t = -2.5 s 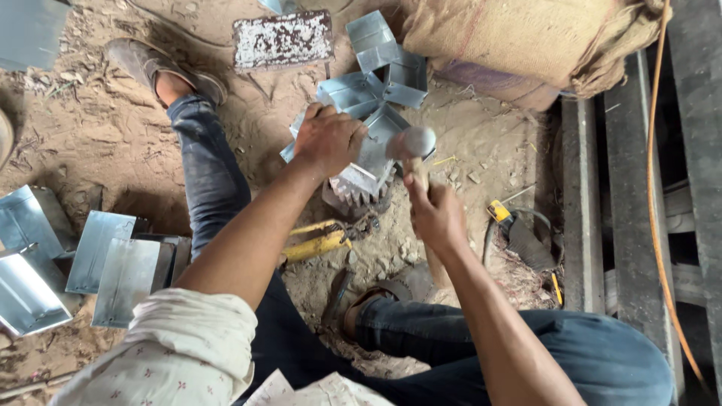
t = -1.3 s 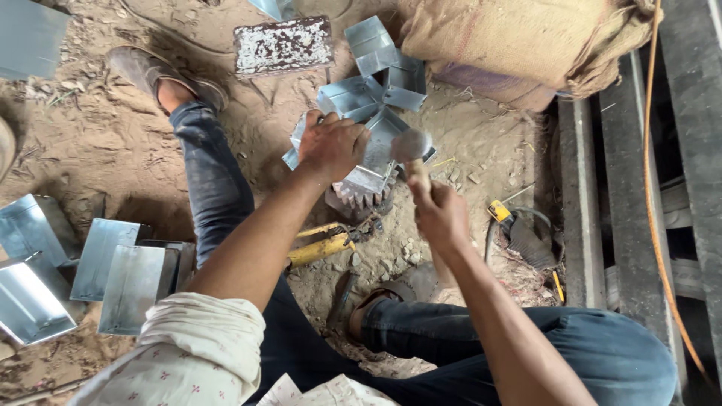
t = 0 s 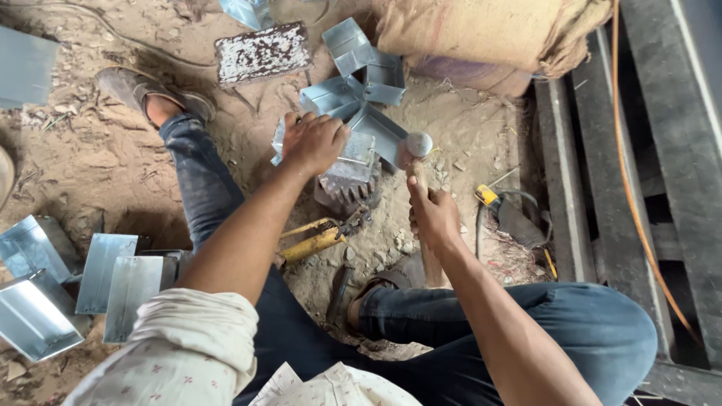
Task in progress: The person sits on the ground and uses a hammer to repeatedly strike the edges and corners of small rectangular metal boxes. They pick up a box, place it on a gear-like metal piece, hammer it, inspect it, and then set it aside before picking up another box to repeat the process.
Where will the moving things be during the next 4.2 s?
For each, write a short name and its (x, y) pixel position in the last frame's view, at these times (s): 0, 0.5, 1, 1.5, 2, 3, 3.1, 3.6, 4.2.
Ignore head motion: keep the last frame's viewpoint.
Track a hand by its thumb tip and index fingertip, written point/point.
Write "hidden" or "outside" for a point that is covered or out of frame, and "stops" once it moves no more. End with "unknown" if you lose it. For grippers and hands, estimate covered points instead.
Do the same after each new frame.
wooden-handled hammer: (420, 183) (431, 237) (430, 238) (427, 230) (424, 230) (427, 233) (427, 233) (429, 235) (437, 235)
rectangular galvanized metal box: (351, 158) (360, 159) (349, 169) (351, 159) (351, 165) (355, 167) (354, 166) (355, 169) (360, 170)
left hand: (346, 128)/(337, 133) (324, 163)/(343, 165) (339, 235)/(339, 203) (355, 211)/(349, 197) (346, 213)/(340, 206) (354, 212)/(340, 205) (355, 213)/(340, 208) (355, 215)/(340, 206) (288, 217)/(285, 214)
right hand: (413, 182)/(413, 207) (424, 231)/(422, 232) (426, 232)/(423, 227) (423, 249)/(430, 227) (417, 225)/(415, 233) (437, 260)/(431, 223) (437, 260)/(435, 225) (437, 260)/(426, 220) (427, 259)/(436, 235)

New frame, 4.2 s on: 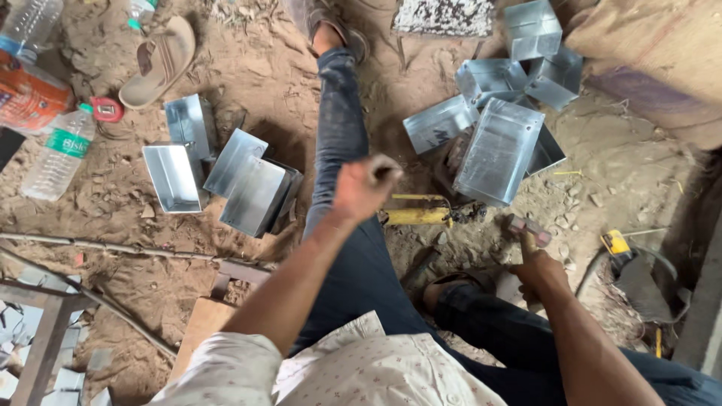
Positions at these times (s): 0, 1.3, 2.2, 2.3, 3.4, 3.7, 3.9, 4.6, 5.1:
wooden-handled hammer: (528, 250) (519, 245) outside outside (710, 181) (711, 181) outside outside (673, 159)
dark steel chisel: (420, 266) (402, 270) (508, 114) (508, 112) (508, 128) (508, 128) (508, 129) (505, 131) (507, 144)
left hand: (405, 175)/(400, 171) (414, 264)/(413, 257) (515, 114)/(514, 89) (516, 116)/(514, 93) (512, 144)/(512, 126) (514, 145)/(516, 125) (514, 146)/(511, 128) (510, 150)/(510, 135) (509, 157)/(500, 142)
right hand: (508, 269)/(525, 250) (498, 263)/(522, 254) (687, 182)/(672, 193) (689, 186)/(671, 201) (661, 212)/(632, 235) (660, 211)/(631, 236) unknown

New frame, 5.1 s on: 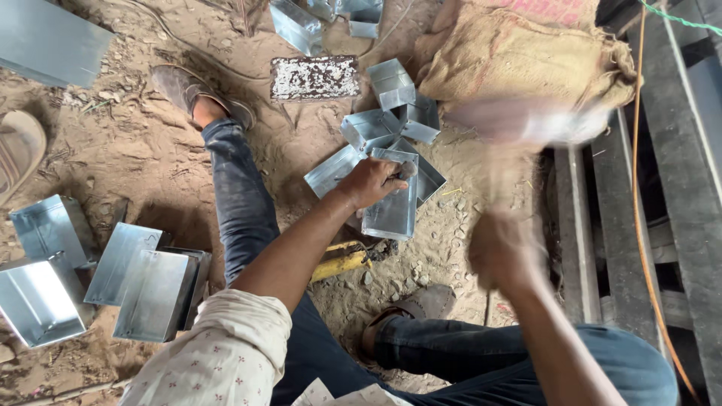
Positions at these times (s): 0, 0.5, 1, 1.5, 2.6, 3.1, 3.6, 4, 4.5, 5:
wooden-handled hammer: (510, 169) (475, 195) (430, 263) hidden hidden hidden (458, 268) stops
rectangular galvanized metal box: (390, 195) (390, 195) (379, 181) (417, 190) (440, 179) (403, 189) (393, 193) (393, 193) (426, 194) (411, 192)
dark steel chisel: (400, 174) (321, 150) (341, 200) (357, 217) (365, 250) (351, 225) (341, 217) (342, 226) (350, 208) (349, 210)
left hand: (405, 184)/(395, 172) (337, 150)/(340, 149) (359, 204)/(351, 208) (380, 218)/(357, 204) (373, 236)/(379, 240) (370, 201)/(368, 208) (361, 202)/(360, 208) (364, 205)/(363, 212) (387, 210)/(376, 204) (379, 210)/(369, 209)
right hand: (474, 215)/(468, 233) (472, 226)/(471, 245) (433, 283)/(449, 272) (425, 229)/(418, 205) (417, 237)/(511, 170) (458, 228)/(474, 174) (500, 223)/(451, 181) (388, 271)/(440, 190) (462, 231)/(413, 204) (439, 219)/(402, 212)

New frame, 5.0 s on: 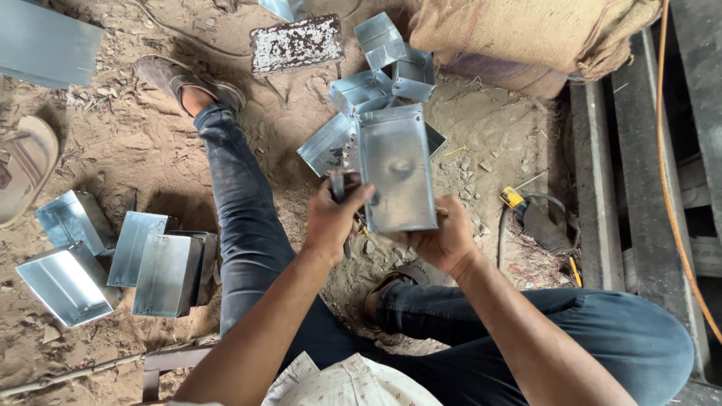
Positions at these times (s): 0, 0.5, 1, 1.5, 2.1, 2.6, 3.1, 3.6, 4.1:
wooden-handled hammer: (440, 248) (440, 248) (441, 236) (448, 208) (489, 193) (489, 171) (495, 169) (502, 163) hidden
rectangular galvanized metal box: (397, 169) (371, 155) (377, 162) stops
dark steel chisel: (338, 192) (334, 176) (341, 175) (335, 175) (381, 125) (376, 135) (377, 136) (379, 138) (386, 138)
left hand: (368, 190)/(360, 190) (350, 166)/(343, 172) (356, 168)/(344, 172) (342, 152)/(342, 158) (391, 131)/(384, 114) (390, 142)/(384, 125) (389, 142)/(382, 127) (389, 150)/(386, 130) (396, 155)/(394, 137)
right hand: (431, 196)/(396, 190) (434, 197)/(429, 186) (446, 264)/(458, 246) (446, 218)/(446, 234) (485, 204)/(482, 222) (489, 194)/(486, 211) (496, 192)/(491, 211) (512, 192)/(499, 214) (503, 156)/(503, 177)

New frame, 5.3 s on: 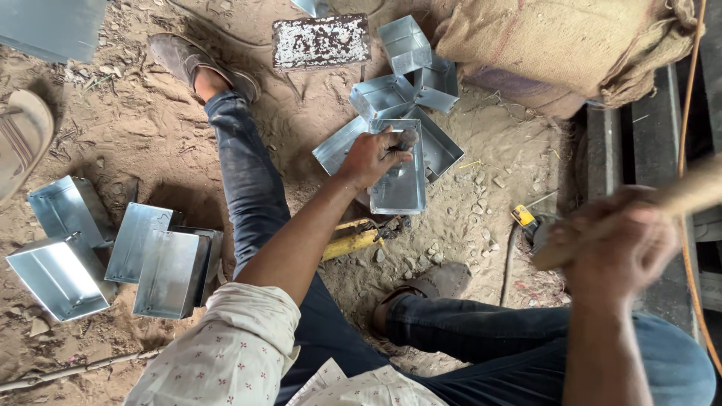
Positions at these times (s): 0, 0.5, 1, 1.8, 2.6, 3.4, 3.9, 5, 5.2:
wooden-handled hammer: (683, 197) (596, 168) (527, 146) (477, 149) (482, 159) (473, 223) (452, 251) (461, 267) (461, 267)
rectangular galvanized metal box: (396, 167) (396, 167) (396, 167) (396, 167) (396, 167) (396, 167) (396, 167) (426, 127) (430, 125)
dark steel chisel: (404, 143) (408, 145) (402, 140) (406, 146) (405, 154) (385, 134) (330, 244) (358, 284) (355, 288)
left hand: (412, 160)/(409, 141) (416, 163)/(413, 141) (414, 157)/(410, 138) (413, 161)/(407, 143) (413, 161)/(408, 139) (396, 132)/(400, 120) (341, 217)/(333, 225) (377, 277)/(373, 280) (374, 279)/(368, 274)
right hand: (641, 196)/(604, 205) (543, 148)/(542, 169) (512, 185)/(512, 204) (471, 185)/(483, 208) (475, 187)/(483, 208) (469, 239)/(476, 261) (438, 234)/(444, 239) (437, 188)/(425, 167) (439, 186)/(427, 166)

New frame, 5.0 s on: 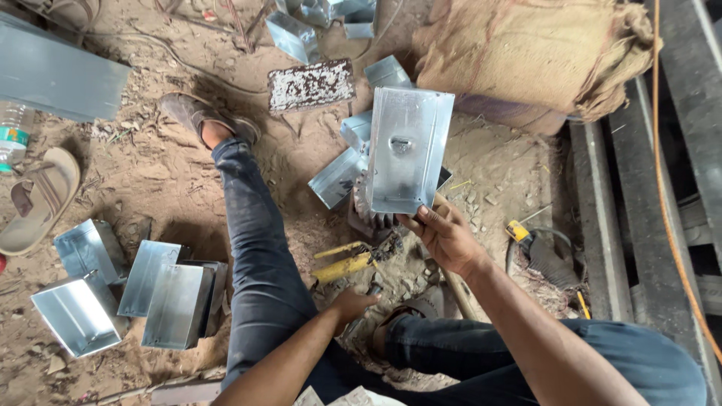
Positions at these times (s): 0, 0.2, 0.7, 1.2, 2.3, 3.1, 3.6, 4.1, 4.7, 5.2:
rectangular galvanized metal box: (407, 152) (410, 150) (408, 150) (374, 199) (401, 207) (402, 203) (401, 202) (401, 201) (404, 197) (439, 158)
dark steel chisel: (362, 307) (359, 311) hidden hidden hidden (381, 311) stops
left hand: (379, 298)/(376, 301) (377, 300)/(371, 295) (377, 277)/(381, 286) (336, 208)/(339, 183) (256, 240)/(282, 220) (336, 239)/(356, 235) (339, 240)/(359, 238) stops
right hand: (423, 207)/(411, 189) (425, 206)/(413, 188) (427, 207)/(414, 187) (415, 238)/(398, 227) (405, 223)/(405, 194) (409, 248)/(440, 185) (409, 251)/(442, 182) (408, 245)/(442, 178) (410, 225)/(430, 175) (488, 165)/(420, 170)

